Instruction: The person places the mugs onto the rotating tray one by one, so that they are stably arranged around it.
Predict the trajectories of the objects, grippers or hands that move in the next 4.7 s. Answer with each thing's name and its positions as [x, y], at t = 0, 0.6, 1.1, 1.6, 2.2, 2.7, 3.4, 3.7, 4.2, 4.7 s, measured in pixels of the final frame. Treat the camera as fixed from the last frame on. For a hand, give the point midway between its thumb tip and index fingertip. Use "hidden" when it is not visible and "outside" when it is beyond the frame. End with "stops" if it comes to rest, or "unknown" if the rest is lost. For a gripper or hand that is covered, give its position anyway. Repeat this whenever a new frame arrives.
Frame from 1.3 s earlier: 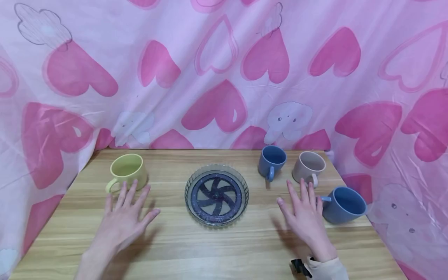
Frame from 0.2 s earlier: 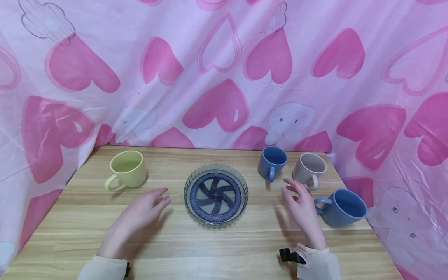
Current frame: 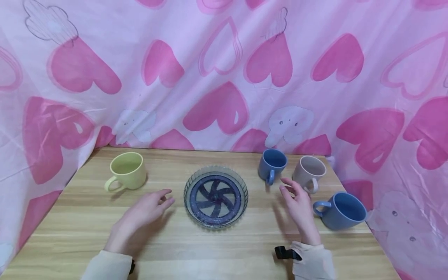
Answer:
blue mug: [272, 165] [272, 165] [272, 165] [272, 165] [271, 166] [273, 165] [267, 160] [258, 158] [238, 159] [219, 165]
left hand: [173, 194] [183, 193] [186, 194] stops
right hand: [283, 183] [281, 176] [281, 175] [272, 177] [268, 179] [276, 178] [275, 175] [268, 173] [251, 172] [234, 174]

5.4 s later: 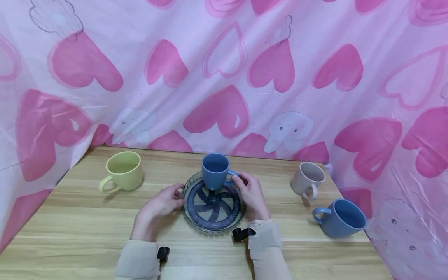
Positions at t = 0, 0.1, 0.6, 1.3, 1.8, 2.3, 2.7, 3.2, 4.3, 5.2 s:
right hand: [234, 178] [234, 177] [236, 174] [242, 168] [262, 166] [296, 172] [314, 179] [317, 183] [302, 189] [299, 189]

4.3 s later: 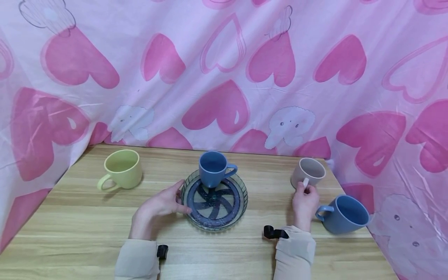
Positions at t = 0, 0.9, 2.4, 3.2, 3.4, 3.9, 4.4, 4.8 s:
light grey mug: [308, 174] [306, 175] [283, 164] [253, 165] [250, 166] [240, 172] [236, 175] [234, 176]
right hand: [303, 186] [300, 185] [289, 182] [268, 182] [265, 184] [257, 188] [253, 190] [252, 191]

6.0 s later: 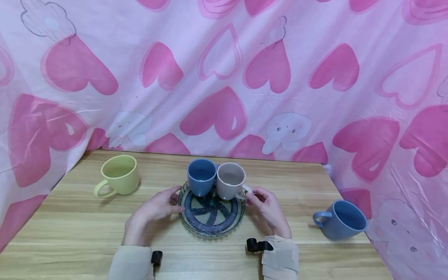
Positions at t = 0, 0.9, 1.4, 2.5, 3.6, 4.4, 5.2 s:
blue mug: [344, 220] [344, 220] [344, 220] [344, 220] [345, 219] [345, 218] [328, 193]
right hand: [246, 196] [256, 189] [285, 186] [332, 213] [318, 210] [322, 218] [321, 206]

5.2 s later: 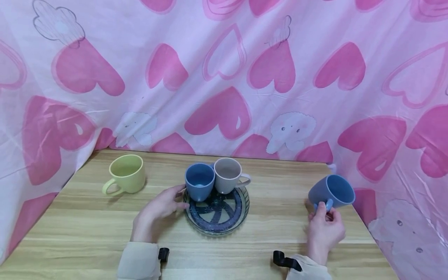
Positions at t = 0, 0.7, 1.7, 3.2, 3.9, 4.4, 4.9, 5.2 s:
blue mug: [332, 193] [296, 169] [263, 171] [248, 178] [244, 178] [240, 180] [235, 182] [235, 182]
right hand: [325, 206] [302, 188] [275, 189] [260, 194] [256, 194] [253, 197] [249, 198] [249, 198]

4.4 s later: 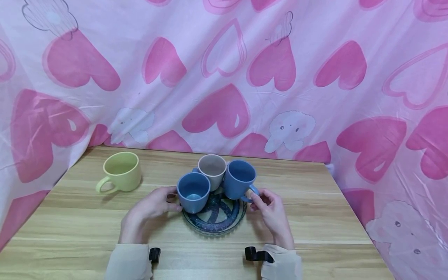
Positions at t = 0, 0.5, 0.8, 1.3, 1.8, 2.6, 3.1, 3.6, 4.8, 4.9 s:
left hand: [182, 202] [182, 203] [182, 203] [182, 202] [183, 201] [184, 200] [183, 199] [183, 198] [163, 182] [158, 180]

